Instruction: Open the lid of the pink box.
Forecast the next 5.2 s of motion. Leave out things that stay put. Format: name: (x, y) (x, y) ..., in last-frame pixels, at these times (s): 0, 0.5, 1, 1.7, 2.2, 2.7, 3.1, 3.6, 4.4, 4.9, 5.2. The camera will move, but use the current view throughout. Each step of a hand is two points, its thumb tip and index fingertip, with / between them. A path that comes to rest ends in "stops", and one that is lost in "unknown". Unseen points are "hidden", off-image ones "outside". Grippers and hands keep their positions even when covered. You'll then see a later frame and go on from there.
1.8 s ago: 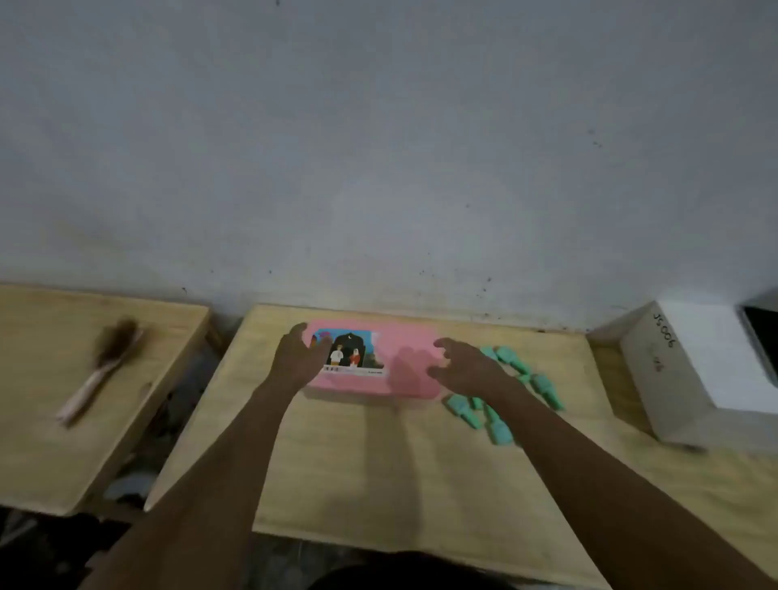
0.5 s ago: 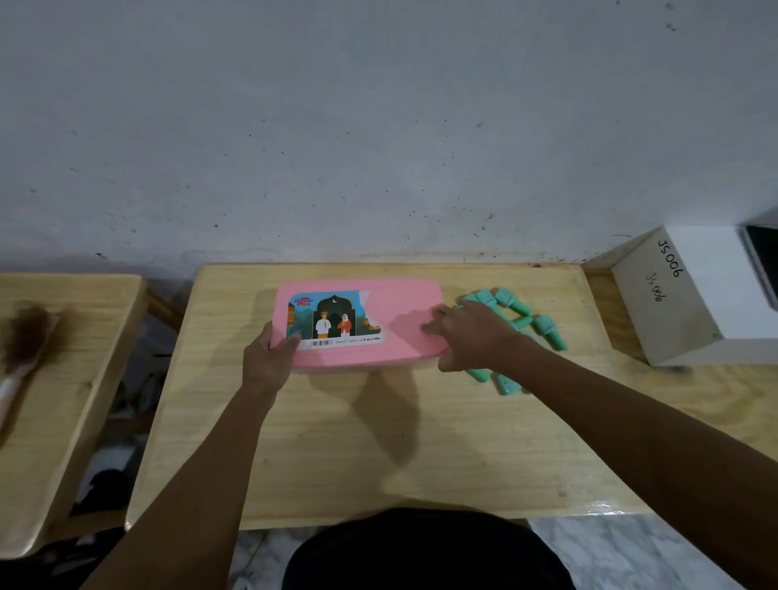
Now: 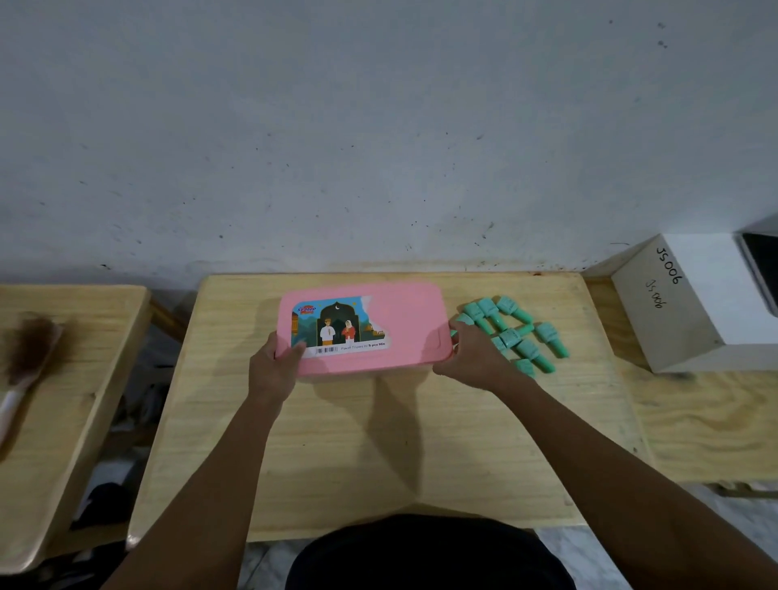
pink lid with picture sticker: (363, 326) (365, 331) (367, 332) (371, 334) (370, 334) (369, 333) (371, 330) (378, 325) (329, 300) (237, 330) (241, 370)
clear plastic box: (365, 361) (366, 365) (367, 365) hidden hidden hidden hidden hidden (373, 337) stops
left hand: (303, 342)/(299, 332) (305, 342)/(300, 332) (311, 340)/(303, 327) (317, 340)/(285, 311) (391, 381)/(383, 293) (390, 381)/(383, 293) (391, 382)/(385, 292) (362, 303)/(324, 276) (245, 303)/(257, 321) (123, 366)/(140, 382) (115, 383)/(137, 392)
right hand: (432, 367)/(434, 337) (432, 344)/(451, 357) (435, 310)/(452, 331) (428, 309)/(451, 314) (429, 312)/(449, 315) (426, 311)/(451, 310) (426, 307)/(448, 310) (431, 281)/(438, 289) (386, 235)/(377, 254) (328, 389)/(329, 376) (344, 373)/(339, 375)

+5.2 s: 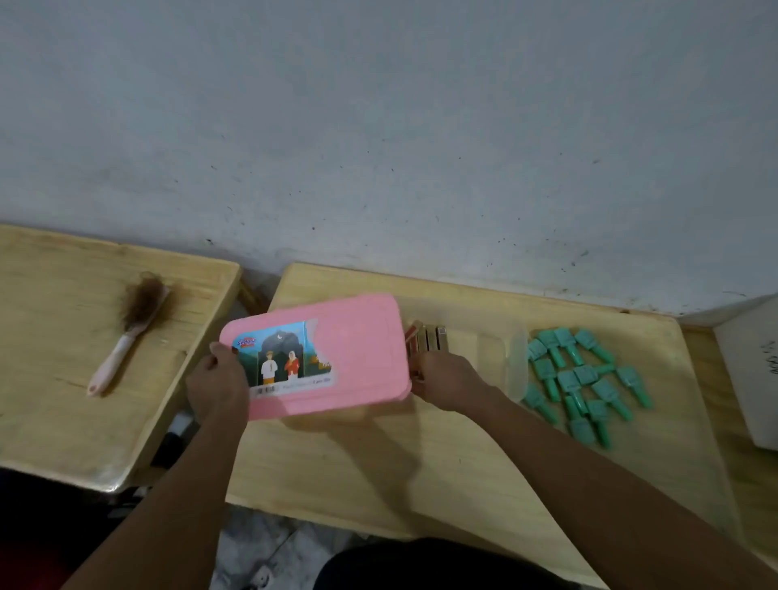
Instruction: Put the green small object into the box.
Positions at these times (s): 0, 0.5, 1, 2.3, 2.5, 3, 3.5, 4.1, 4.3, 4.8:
pink lid with picture sticker: (316, 355) (344, 431) (326, 422) (323, 414) stops
small green bottle: (593, 344) (593, 344) (593, 344) (593, 344) (593, 344) (595, 352) (606, 326) (489, 315) (482, 320) (487, 327)
small green bottle: (635, 384) (635, 384) (635, 384) (640, 383) (628, 379) (633, 380) (653, 359) (562, 321) (530, 319) (506, 325)
left hand: (212, 345)/(226, 357) (274, 380)/(261, 391) (353, 422)/(307, 383) (600, 375)/(595, 363) (605, 364)/(604, 340) (583, 347)/(593, 340) (617, 324)/(603, 318) (492, 317)/(485, 308) (487, 325)/(479, 316) (479, 325)/(484, 322)
right hand: (410, 377)/(404, 378) (408, 383)/(402, 378) (416, 380)/(408, 374) (655, 394)/(652, 383) (644, 387)/(647, 381) (650, 381)/(651, 381) (663, 356)/(666, 352) (576, 317)/(570, 310) (538, 315)/(538, 306) (512, 322)/(510, 314)

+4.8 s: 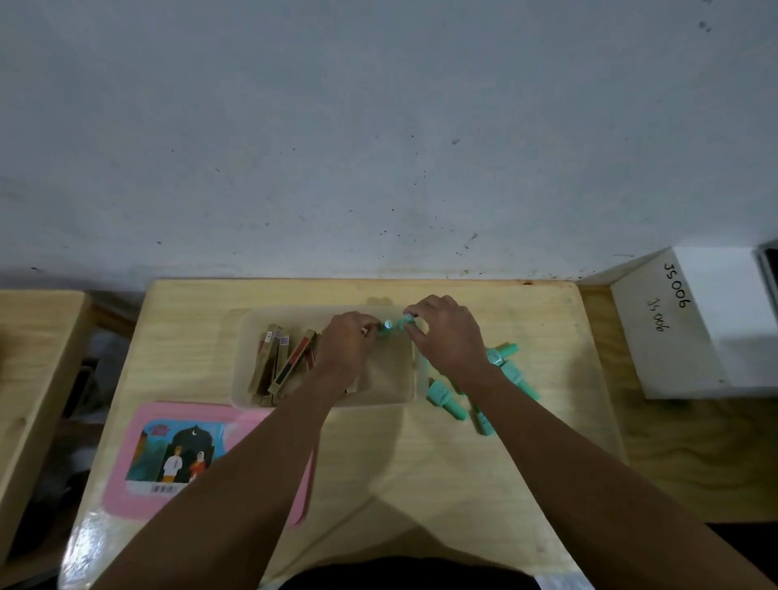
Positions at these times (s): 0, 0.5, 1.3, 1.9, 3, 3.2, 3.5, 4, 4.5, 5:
small green bottle: (508, 409) (508, 409) (508, 409) (508, 409) (508, 409) (508, 409) (508, 409) (508, 401) (513, 398) (430, 352)
small green bottle: (517, 379) (517, 379) (517, 379) (517, 379) (517, 379) (517, 379) (517, 379) (520, 378) (539, 374) (490, 349)
left hand: (375, 328)/(382, 323) (373, 328)/(378, 320) (384, 320)/(379, 308) (388, 321)/(380, 309) (390, 326)/(385, 302) (435, 352)/(427, 336) (506, 415)/(497, 394) (525, 407)/(491, 398) (516, 398)/(504, 394) (430, 347)/(426, 338)
right hand: (406, 322)/(406, 312) (408, 325)/(408, 311) (410, 319)/(410, 311) (418, 327)/(418, 309) (437, 337)/(441, 318) (506, 362)/(503, 352) (530, 397)/(529, 385) (535, 387)/(536, 384) (555, 374)/(552, 370) (511, 343)/(507, 332)

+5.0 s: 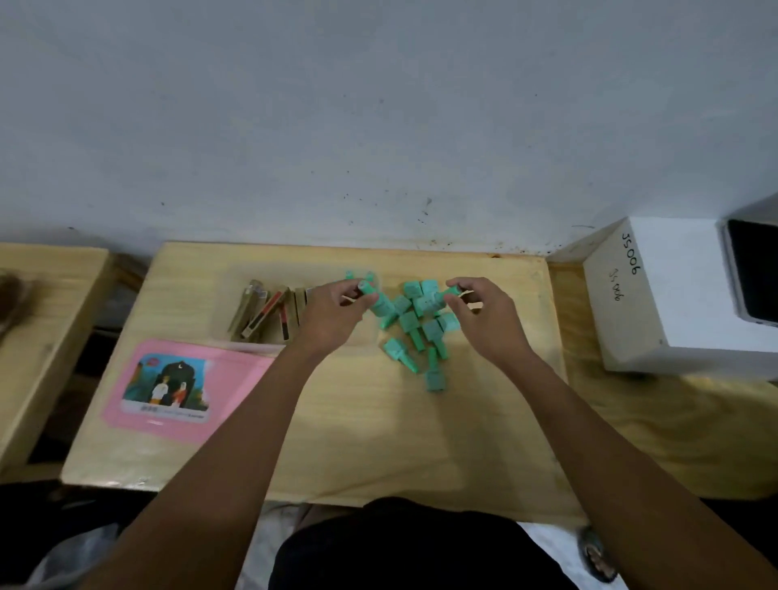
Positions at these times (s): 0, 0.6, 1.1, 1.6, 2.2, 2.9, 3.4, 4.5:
small green bottle: (376, 299) (348, 294) stops
small green bottle: (434, 302) (365, 292) (363, 297) (365, 297) stops
small green bottle: (449, 321) (449, 321) (449, 321) (449, 321) (449, 321) (449, 321) (449, 321) (482, 308)
left hand: (374, 294)/(374, 288) (349, 298)/(354, 292) (348, 294)/(355, 286) (348, 296)/(351, 289) (347, 294)/(348, 285) (348, 292)/(340, 280) (443, 365)/(435, 354) (452, 327)/(448, 312)
right hand: (450, 294)/(448, 285) (364, 287)/(366, 276) (366, 291)/(368, 284) (367, 290)/(372, 282) (370, 291)/(375, 282) (404, 296)/(407, 285) (471, 331)/(473, 316) (496, 308)/(492, 303)

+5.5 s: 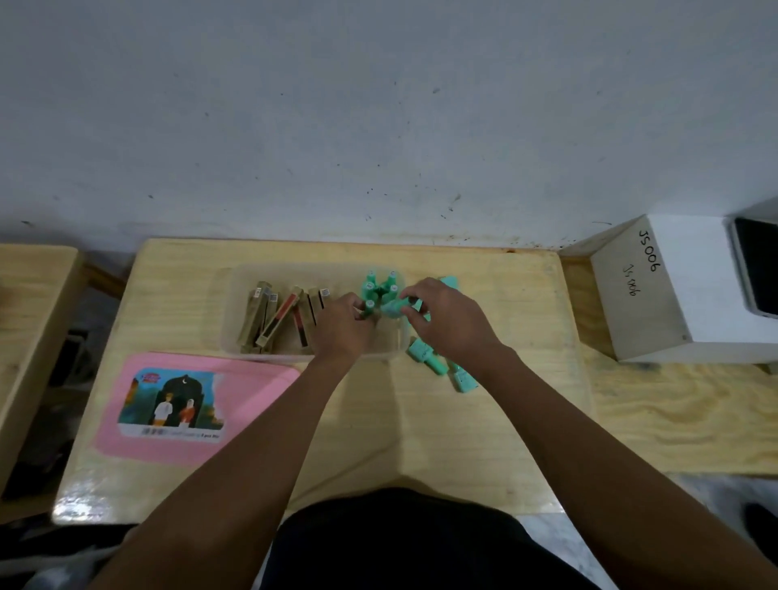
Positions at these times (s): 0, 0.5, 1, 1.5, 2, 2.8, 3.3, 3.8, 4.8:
small green bottle: (427, 355) (427, 355) (427, 355) (427, 355) (427, 355) (426, 354) (445, 350) (385, 310) (370, 317)
small green bottle: (463, 378) (463, 378) (463, 378) (463, 378) (463, 378) (463, 355) (487, 332) (447, 306) (392, 317)
left hand: (377, 312)/(368, 311) (379, 315)/(371, 308) (374, 313)/(369, 305) (369, 313)/(367, 303) (380, 306)/(366, 294) (431, 362)/(439, 348) (454, 356)/(450, 348) (388, 302)/(380, 304) (372, 326)/(366, 323)
right hand: (405, 305)/(399, 294) (399, 308)/(396, 305) (396, 300)/(390, 293) (394, 302)/(393, 292) (454, 323)/(451, 314) (462, 359)/(462, 351) (494, 324)/(490, 329) (451, 298)/(451, 304) (392, 318)/(398, 313)

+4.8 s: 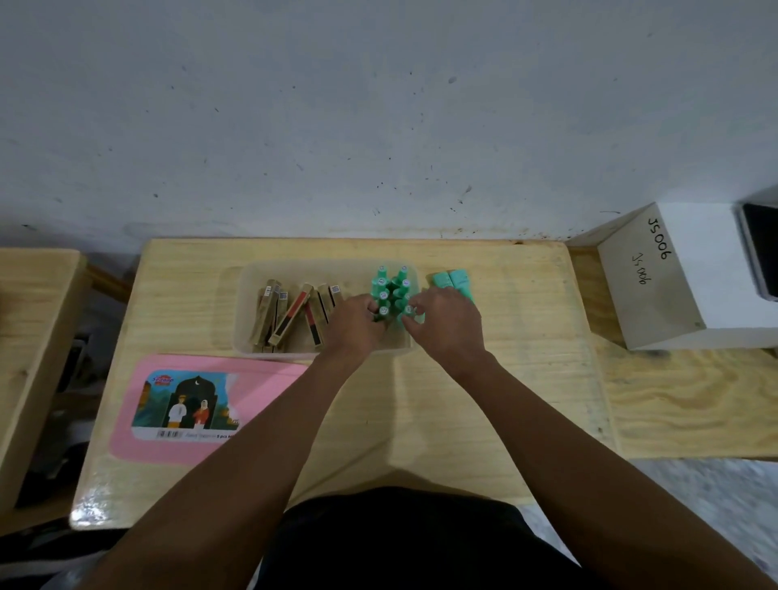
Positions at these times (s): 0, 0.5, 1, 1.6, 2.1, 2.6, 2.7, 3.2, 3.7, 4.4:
small green bottle: (441, 281) (441, 281) (441, 281) (441, 281) (441, 281) (464, 290) (468, 292) (446, 269) (382, 318) (384, 323)
small green bottle: (461, 283) (461, 283) (461, 283) (461, 283) (461, 283) (477, 286) (486, 282) (489, 280) (420, 313) (411, 327)
left hand: (385, 322)/(378, 319) (383, 323)/(380, 319) (387, 321)/(380, 313) (443, 305)/(430, 297) (458, 309)/(457, 296) (456, 287)/(459, 292) (467, 285)/(467, 285) (462, 248)/(446, 249) (392, 307)/(377, 308) (392, 331)/(382, 330)
right hand: (406, 313)/(411, 307) (405, 316)/(412, 304) (404, 315)/(412, 298) (497, 308)/(495, 311) (470, 295)/(474, 294) (491, 293)/(491, 289) (501, 286)/(500, 284) (514, 269)/(508, 261) (444, 297)/(438, 290) (418, 325)/(410, 311)

